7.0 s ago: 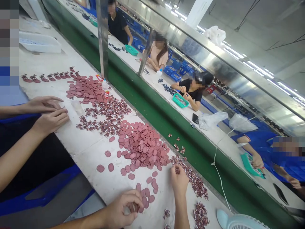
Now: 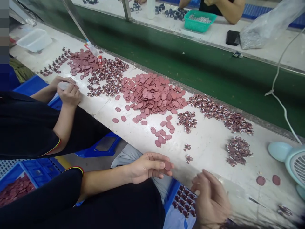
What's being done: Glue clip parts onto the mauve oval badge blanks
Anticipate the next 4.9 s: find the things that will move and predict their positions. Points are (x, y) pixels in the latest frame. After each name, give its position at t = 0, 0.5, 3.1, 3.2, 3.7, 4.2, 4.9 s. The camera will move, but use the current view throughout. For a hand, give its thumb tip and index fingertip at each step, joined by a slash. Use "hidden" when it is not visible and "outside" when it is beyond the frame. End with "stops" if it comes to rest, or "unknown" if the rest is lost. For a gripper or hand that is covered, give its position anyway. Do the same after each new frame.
clear glue bottle with needle tip: (192, 176) (229, 185) stops
mauve oval badge blank: (167, 165) (167, 168) outside outside (201, 219) (200, 218) (200, 216)
small metal clip part: (189, 159) (188, 159) outside outside (201, 218) (201, 218) (200, 215)
left hand: (166, 165)/(169, 162) (166, 168)/(169, 164) (171, 129)/(174, 129) (171, 131)/(176, 128) (170, 141)/(173, 136) (170, 142)/(172, 136) (170, 145)/(173, 140)
right hand: (205, 176)/(191, 172) (191, 167)/(186, 158) outside outside (201, 217)/(202, 220) (200, 218)/(202, 221) (193, 210)/(194, 214)

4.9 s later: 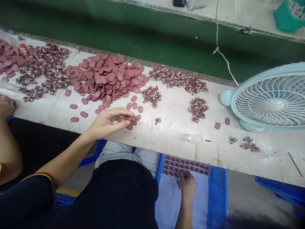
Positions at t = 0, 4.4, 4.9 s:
mauve oval badge blank: hidden (134, 141) (145, 150)
small metal clip part: (158, 121) (155, 123) (142, 150)
left hand: (132, 122)/(135, 117) (130, 144)/(137, 138) (140, 156)/(146, 145)
right hand: (181, 170)/(183, 173) (159, 125)/(157, 122) unknown

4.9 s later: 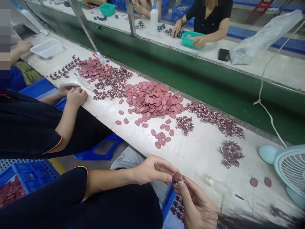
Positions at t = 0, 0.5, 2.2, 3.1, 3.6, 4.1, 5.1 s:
mauve oval badge blank: (177, 177) (177, 177) outside outside (188, 225) hidden hidden
small metal clip part: (181, 178) (181, 177) outside outside (189, 225) hidden hidden
left hand: (173, 182)/(177, 173) (174, 184)/(173, 179) (164, 148)/(170, 138) (169, 148)/(171, 146) (169, 148)/(171, 145) (166, 154)/(171, 147) (168, 153)/(171, 148)

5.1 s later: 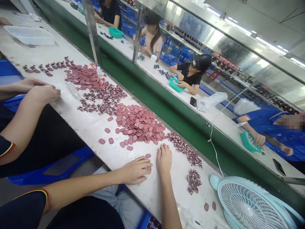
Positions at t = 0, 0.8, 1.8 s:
clear glue bottle with needle tip: (186, 216) (185, 214) (185, 224)
small heap of metal clip parts: (165, 147) (164, 191) (164, 191)
left hand: (147, 179)/(150, 174) (148, 172)/(147, 171) (153, 172)/(154, 175)
right hand: (160, 150)/(160, 145) (184, 228)/(172, 205) (193, 225)/(178, 220)

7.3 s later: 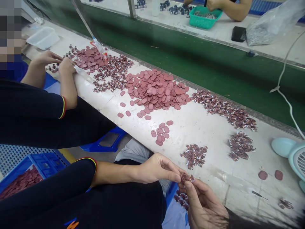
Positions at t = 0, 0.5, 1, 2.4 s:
left hand: (182, 182)/(182, 179) (185, 184)/(184, 181) (171, 122)/(170, 120) (182, 175)/(190, 168)

